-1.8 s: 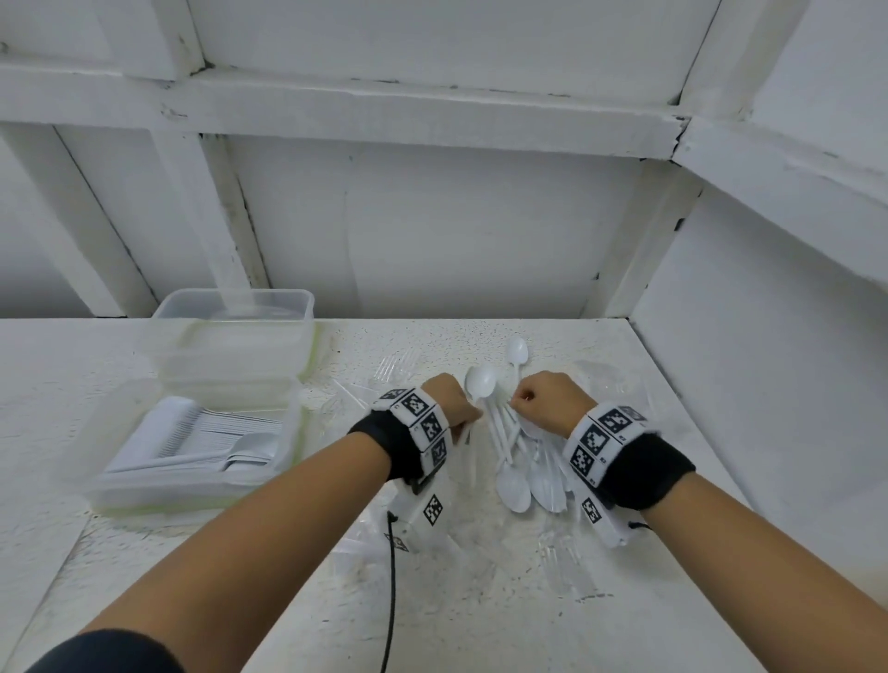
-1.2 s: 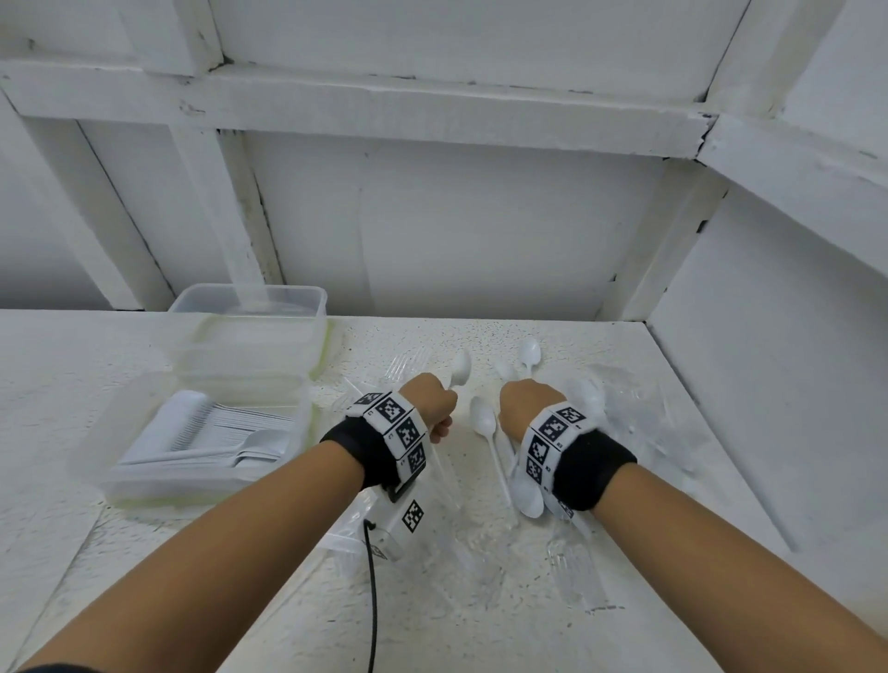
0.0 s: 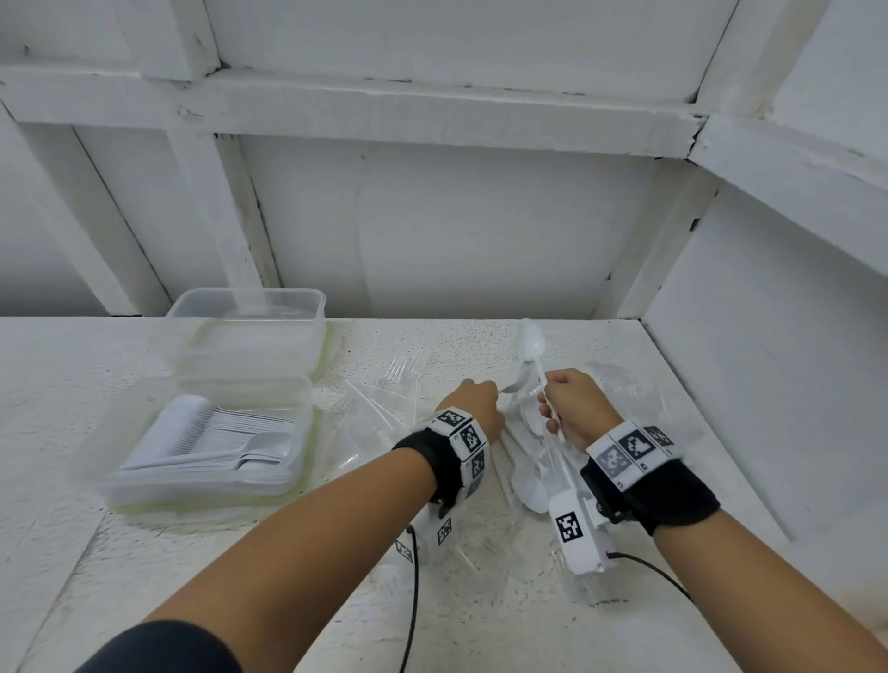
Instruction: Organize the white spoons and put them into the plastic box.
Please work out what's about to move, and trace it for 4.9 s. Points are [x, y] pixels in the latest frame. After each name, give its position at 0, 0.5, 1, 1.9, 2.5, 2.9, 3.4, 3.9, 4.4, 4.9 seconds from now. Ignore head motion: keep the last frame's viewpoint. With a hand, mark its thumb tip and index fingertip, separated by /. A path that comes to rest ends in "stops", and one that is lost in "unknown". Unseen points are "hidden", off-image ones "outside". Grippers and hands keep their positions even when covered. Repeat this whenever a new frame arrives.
bunch of white plastic spoons: [508, 390] [510, 391] [426, 390] [445, 367] [510, 354] [478, 348] [451, 359] [487, 369] [484, 352] [425, 370]
few white plastic spoons: [540, 372] [545, 367] [496, 400] [555, 340] [584, 355] [539, 372] [512, 380] [570, 335] [568, 343] [499, 344]
left hand: [497, 410]/[488, 399] [490, 406]/[479, 416] [413, 398]/[397, 418] [440, 378]/[452, 382] [500, 385]/[491, 388] [475, 368]/[468, 379] [436, 387]/[444, 388] [490, 402]/[482, 407] [494, 353]/[504, 370] [443, 370]/[453, 386]
right hand: [552, 396]/[536, 385] [556, 385]/[546, 384] [498, 428]/[513, 434] [537, 366]/[536, 369] [576, 375]/[561, 376] [528, 401]/[544, 408] [521, 400]/[526, 407] [560, 340]/[565, 360] [552, 355]/[547, 361] [477, 353]/[483, 380]

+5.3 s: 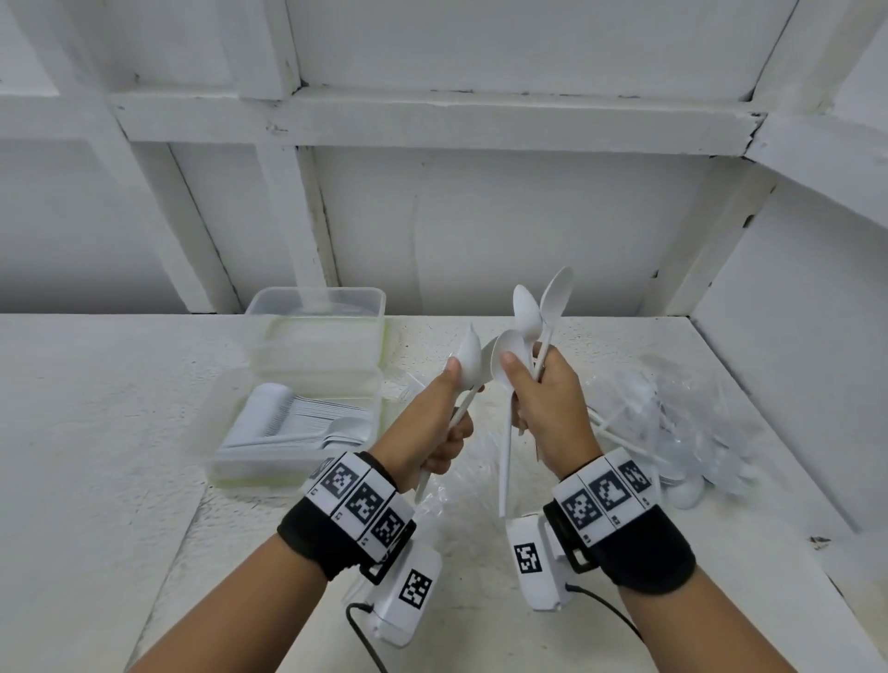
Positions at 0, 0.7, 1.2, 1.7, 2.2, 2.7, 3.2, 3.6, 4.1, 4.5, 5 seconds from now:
bunch of white plastic spoons: [462, 389] [396, 409] [413, 422] [398, 409] [428, 445] [425, 447] [427, 453] [424, 442] [426, 431] [429, 444] [421, 423]
few white plastic spoons: [538, 340] [526, 343] [468, 356] [505, 344] [478, 346] [486, 353] [479, 352] [483, 356] [463, 364] [443, 365] hidden
left hand: [456, 354]/[480, 402] [421, 391]/[425, 394] [431, 389]/[452, 419] [404, 394]/[427, 417] [426, 405]/[465, 427] [435, 407]/[469, 444] [447, 433]/[472, 439] [437, 420]/[442, 425] [439, 411]/[445, 413] [441, 423]/[451, 429] [429, 406]/[444, 408]
right hand: [506, 350]/[513, 362] [493, 353]/[499, 374] [444, 382]/[451, 407] [472, 366]/[483, 393] [452, 372]/[457, 378] [446, 379]/[457, 378] [442, 380]/[453, 384] [465, 378]/[464, 386] [452, 386]/[441, 385] [443, 380]/[429, 398] [435, 401]/[431, 390]

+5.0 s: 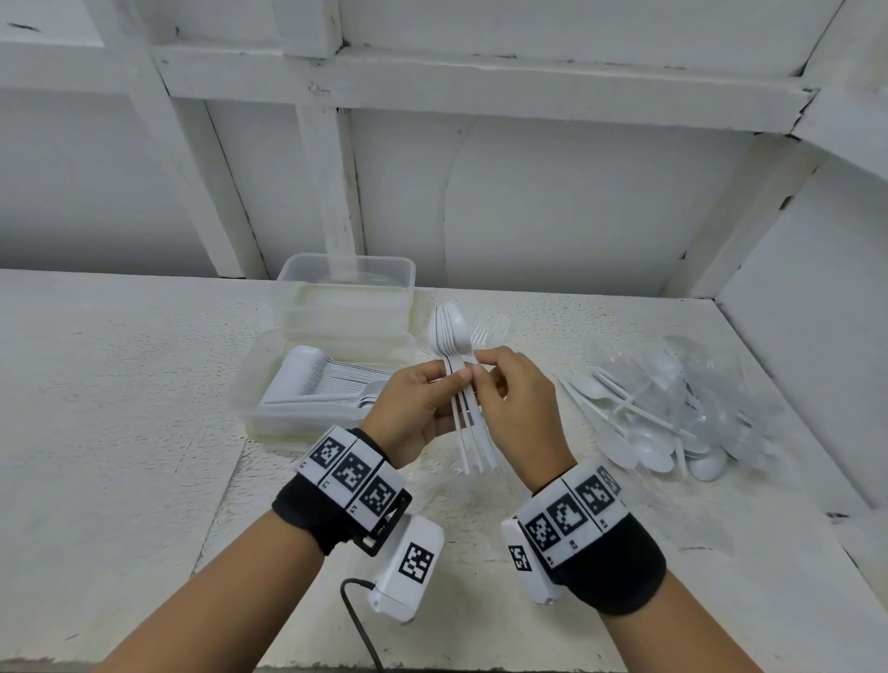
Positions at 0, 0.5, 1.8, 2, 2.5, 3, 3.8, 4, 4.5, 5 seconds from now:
bunch of white plastic spoons: [461, 386] [438, 399] [355, 323] [321, 347] [335, 397] [313, 398] [315, 396] [312, 395] [311, 392] [326, 399]
left hand: [470, 369]/[484, 372] [455, 383]/[467, 390] [351, 385]/[347, 399] [351, 387]/[341, 405] [325, 365]/[296, 397] [256, 343]/[255, 332] [250, 345]/[252, 334] [251, 346]/[253, 335] [277, 350]/[280, 338] [306, 388]/[312, 386]
right hand: [475, 365]/[470, 355] [480, 351]/[462, 346] [394, 328]/[389, 317] [355, 348]/[351, 339] [349, 392]/[349, 384] [345, 409]/[339, 389] [347, 406]/[343, 392] [341, 401]/[350, 398] [340, 397]/[351, 392] [359, 378]/[353, 385]

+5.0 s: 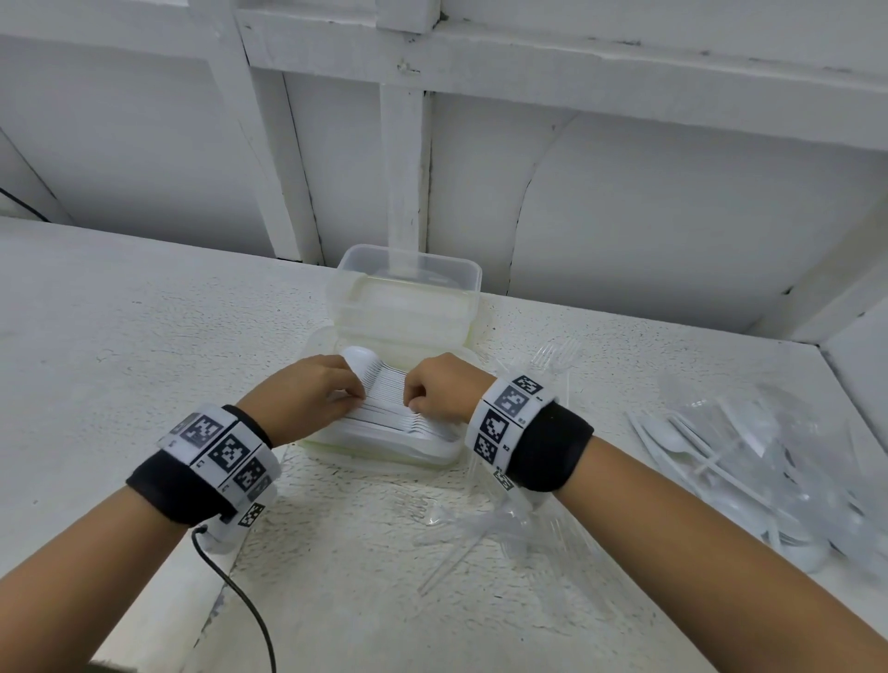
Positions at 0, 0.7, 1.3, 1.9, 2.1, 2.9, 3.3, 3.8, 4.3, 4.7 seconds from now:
bunch of white plastic spoons: [377, 412] [383, 411] [381, 413] [381, 413] [381, 413] [381, 412] [387, 411] [386, 406] [391, 377] [392, 345]
left hand: [357, 400]/[364, 397] [362, 391]/[369, 393] [356, 401]/[364, 401] [364, 415]/[369, 391] [366, 417]/[371, 391] [368, 420]/[378, 390] [371, 415]/[383, 391] [372, 404]/[388, 386] [365, 389]/[370, 366] [380, 425]/[389, 422]
right hand: [414, 394]/[406, 399] [412, 397]/[411, 401] [397, 422]/[406, 410] [411, 422]/[401, 399] [410, 421]/[403, 402] [416, 432]/[398, 396] [410, 443]/[396, 396] [402, 420]/[408, 399] [406, 396]/[419, 389] [410, 376]/[418, 368]

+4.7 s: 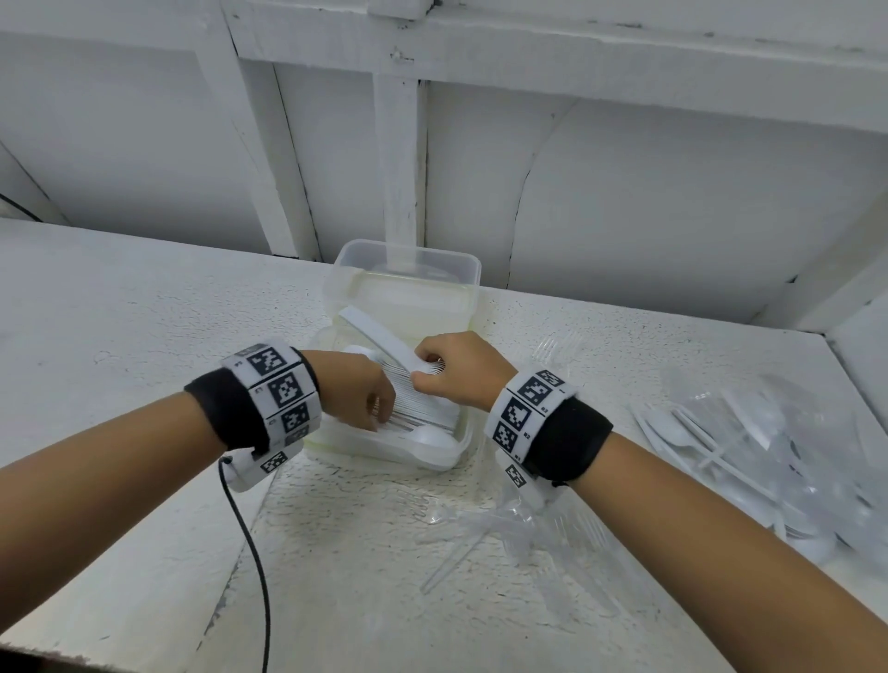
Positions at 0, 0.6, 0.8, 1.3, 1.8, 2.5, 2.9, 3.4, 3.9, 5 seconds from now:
bunch of white plastic spoons: [390, 343] [388, 337] [390, 337] [397, 388] [390, 411] [382, 423] [383, 424] [370, 420] [375, 423] [554, 487]
left hand: [380, 424]/[389, 420] [383, 418]/[392, 424] [379, 426]/[390, 435] [370, 420]/[385, 429] [372, 439]/[379, 429] [375, 433]/[387, 397] [387, 416]/[375, 387] [301, 334]/[306, 334] [307, 337]/[311, 343] [689, 434]/[694, 412]
right hand: [409, 374]/[417, 365] [408, 369]/[409, 354] [408, 371]/[410, 357] [405, 408]/[418, 400] [391, 428]/[400, 405] [401, 413]/[392, 409] [403, 414]/[405, 410] [400, 427]/[399, 405] [398, 415]/[404, 403] [752, 467]/[736, 467]

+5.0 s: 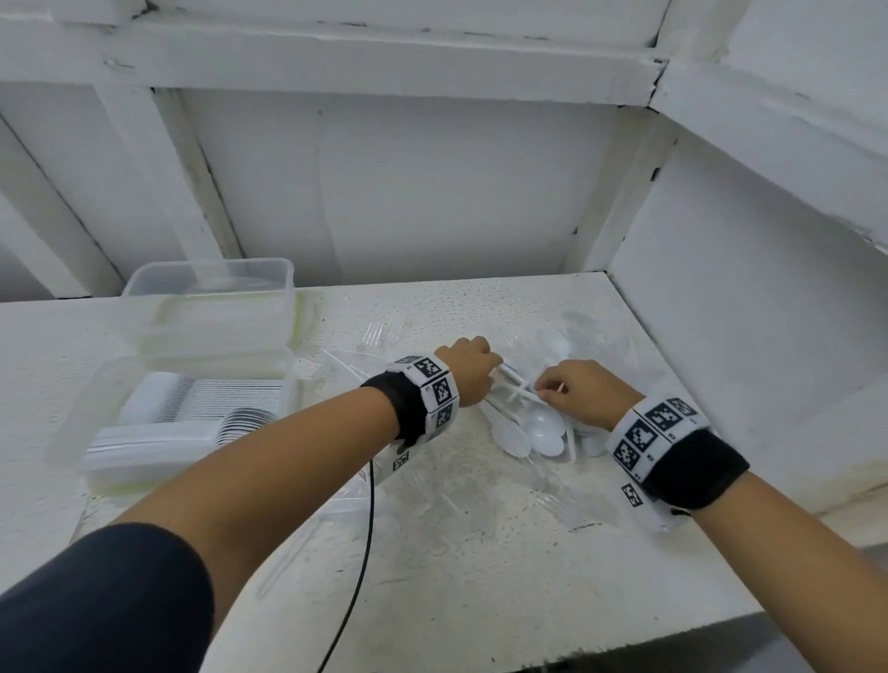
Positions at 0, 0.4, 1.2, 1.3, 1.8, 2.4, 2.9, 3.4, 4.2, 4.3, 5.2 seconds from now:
small bunch of white spoons: hidden [482, 412] [433, 329] [403, 325] [420, 307] [516, 426] [454, 306] [452, 315] [510, 405] [505, 409] [377, 343]
few white plastic spoons: hidden hidden hidden hidden hidden [602, 349] [538, 404] [553, 376] [609, 386] [608, 388] [559, 403]
left hand: [492, 376]/[499, 357] [463, 382]/[466, 383] [401, 286]/[402, 291] [384, 277]/[385, 280] [446, 295]/[429, 326] [499, 427]/[489, 420] [452, 295]/[462, 310] [472, 317]/[445, 334] [487, 398]/[485, 400] [481, 405]/[477, 408] [373, 363]/[384, 378]
right hand: [540, 390]/[534, 394] [527, 373]/[520, 376] [526, 426]/[529, 405] [527, 438]/[535, 410] [544, 357]/[528, 354] [640, 292]/[632, 289] [530, 423]/[548, 396] [542, 381]/[551, 389] [619, 334]/[616, 344] [604, 345]/[610, 352] [568, 418]/[582, 410]

